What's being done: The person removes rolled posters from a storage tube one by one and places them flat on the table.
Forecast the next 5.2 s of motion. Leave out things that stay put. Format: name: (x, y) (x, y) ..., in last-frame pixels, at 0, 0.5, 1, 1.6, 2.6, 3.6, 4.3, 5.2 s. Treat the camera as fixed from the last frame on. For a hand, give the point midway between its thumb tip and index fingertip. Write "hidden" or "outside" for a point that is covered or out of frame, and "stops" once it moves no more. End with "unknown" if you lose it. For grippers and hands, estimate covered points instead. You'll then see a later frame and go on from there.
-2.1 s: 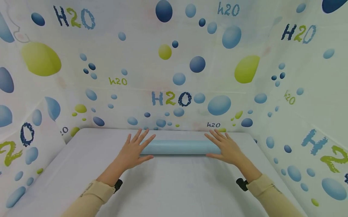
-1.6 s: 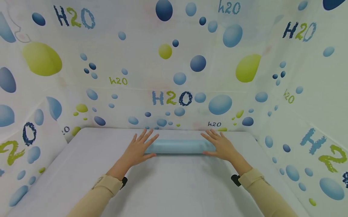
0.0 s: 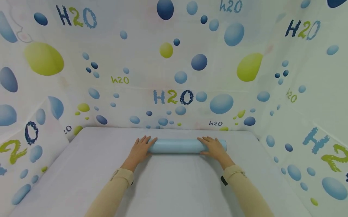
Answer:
light blue storage tube: (183, 146) (183, 145) (185, 148) (189, 154) (196, 163) stops
left hand: (150, 146) (150, 145) (151, 149) (154, 155) (159, 165) unknown
right hand: (195, 146) (196, 146) (198, 148) (202, 154) (210, 163) (198, 166) (186, 167) unknown

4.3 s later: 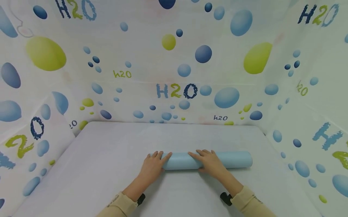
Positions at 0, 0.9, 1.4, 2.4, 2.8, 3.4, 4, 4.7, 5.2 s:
light blue storage tube: (201, 160) (201, 160) (201, 160) (201, 160) (200, 160) (203, 161) (211, 161) (221, 161) (224, 161)
white-backed photo poster: hidden hidden hidden hidden hidden (147, 162) (151, 162) (156, 162) (163, 162)
left hand: (163, 162) (163, 162) (145, 154) (145, 160) (145, 160) (143, 160) (142, 160) (141, 160) (134, 160)

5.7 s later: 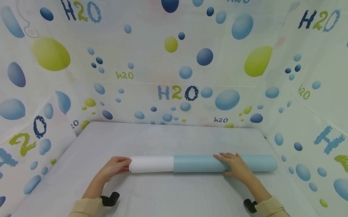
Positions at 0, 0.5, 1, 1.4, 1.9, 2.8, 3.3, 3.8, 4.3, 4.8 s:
light blue storage tube: (225, 163) (225, 163) (225, 163) (225, 163) (225, 163) (224, 164) (225, 163) (224, 162) (214, 155) (201, 145)
white-backed photo poster: (160, 164) (160, 164) (160, 164) (160, 164) (159, 164) (136, 165) (130, 165) (127, 166) stops
left hand: (127, 161) (136, 155) (158, 161) (161, 163) (158, 164) (136, 164) (129, 164) (127, 165) stops
right hand: (214, 164) (214, 165) (214, 164) (214, 165) (214, 164) (214, 164) (216, 165) (223, 163) (213, 155) (199, 145)

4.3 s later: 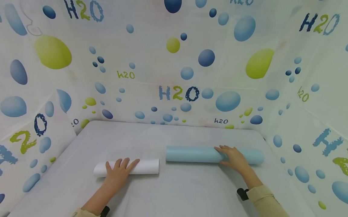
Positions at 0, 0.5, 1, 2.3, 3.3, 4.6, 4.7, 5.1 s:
light blue storage tube: (215, 156) (201, 145) (192, 140) (187, 137) stops
white-backed photo poster: (127, 168) (128, 169) (136, 170) (156, 171) (178, 176) (186, 176) stops
left hand: (126, 166) (128, 167) (135, 169) (155, 171) (173, 174) (168, 178) (169, 178) (176, 184)
right hand: (213, 156) (200, 145) (190, 140) (177, 152) (185, 177) (194, 177) (194, 176) (196, 169)

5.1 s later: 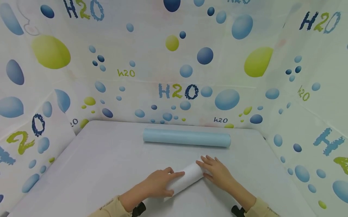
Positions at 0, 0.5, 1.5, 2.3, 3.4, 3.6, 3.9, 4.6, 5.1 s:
white-backed photo poster: (185, 178) (187, 182) (185, 177) (181, 175) (175, 179) (176, 179) (176, 180) (179, 178) (179, 178)
left hand: (175, 184) (178, 189) (177, 181) (169, 173) (156, 183) (154, 184) unknown
right hand: (196, 168) (193, 167) (182, 174) (176, 167) (174, 177) (180, 179) (185, 182) (202, 182) (206, 183)

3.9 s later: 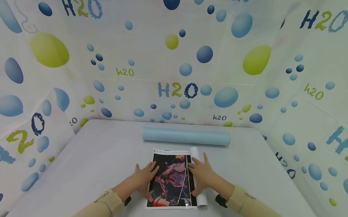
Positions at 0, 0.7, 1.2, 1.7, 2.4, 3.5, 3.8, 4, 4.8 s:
right hand: (186, 181) (202, 180) (206, 181) (205, 182) (204, 184) (200, 182) (195, 182) (192, 185) (191, 184)

